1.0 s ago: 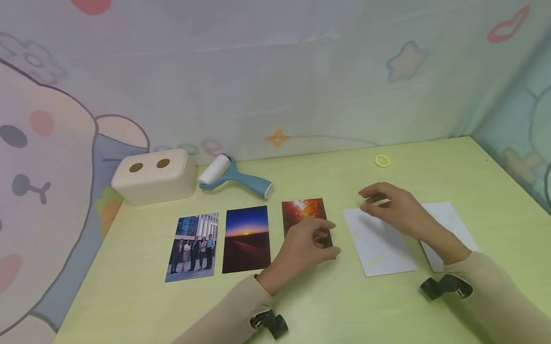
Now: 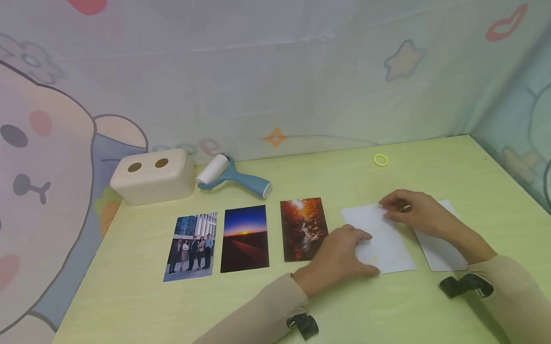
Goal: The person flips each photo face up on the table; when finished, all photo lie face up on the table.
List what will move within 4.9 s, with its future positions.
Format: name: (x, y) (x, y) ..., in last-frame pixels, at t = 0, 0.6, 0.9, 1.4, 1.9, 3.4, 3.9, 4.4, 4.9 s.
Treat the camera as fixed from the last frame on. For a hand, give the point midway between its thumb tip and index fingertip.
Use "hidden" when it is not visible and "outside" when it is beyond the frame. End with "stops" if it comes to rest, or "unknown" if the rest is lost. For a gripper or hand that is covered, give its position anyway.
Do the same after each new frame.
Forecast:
family portrait photo: (378, 239) (378, 239) (378, 239) (378, 239) (378, 238) (373, 235) (369, 235) stops
left hand: (366, 250) (365, 250) (365, 250) (364, 250) (364, 250) (369, 229) (366, 221) (362, 223) (355, 216)
right hand: (374, 208) (374, 210) (375, 210) (379, 216) (386, 223) (377, 221) (368, 224) (366, 222) (362, 218)

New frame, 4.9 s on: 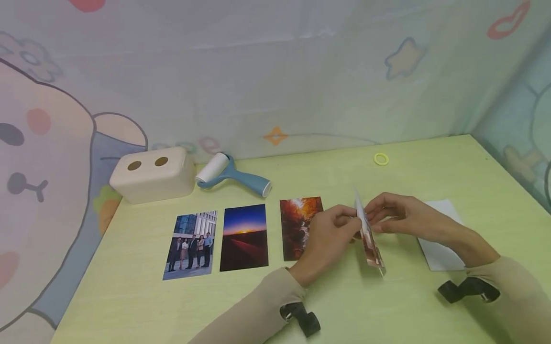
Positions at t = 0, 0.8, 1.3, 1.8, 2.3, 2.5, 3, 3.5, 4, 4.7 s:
family portrait photo: (368, 231) (366, 212) (364, 213) (364, 218) stops
left hand: (354, 215) (341, 203) (337, 208) (337, 214) (339, 219) (339, 220) (339, 223) (342, 223) (371, 227) (424, 241)
right hand: (362, 218) (368, 201) (369, 202) (366, 210) (366, 214) (366, 214) (366, 214) (367, 214) (390, 196) (429, 198)

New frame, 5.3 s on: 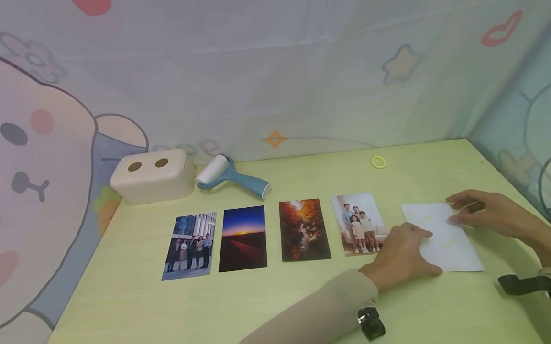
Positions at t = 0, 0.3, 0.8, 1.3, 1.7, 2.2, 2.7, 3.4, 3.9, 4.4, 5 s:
pink sky silhouette photo: (441, 236) (441, 236) (441, 236) (441, 236) (442, 234) (441, 232) (435, 233) (430, 232) (427, 220) (422, 208) (419, 207)
left hand: (424, 247) (423, 247) (421, 246) (422, 248) (421, 248) (425, 235) (426, 222) (421, 220) (413, 210) (406, 202) (389, 201)
right hand: (435, 207) (434, 209) (443, 210) (452, 224) (453, 228) (446, 220) (431, 219) (424, 217) (419, 210) (419, 201) (420, 199)

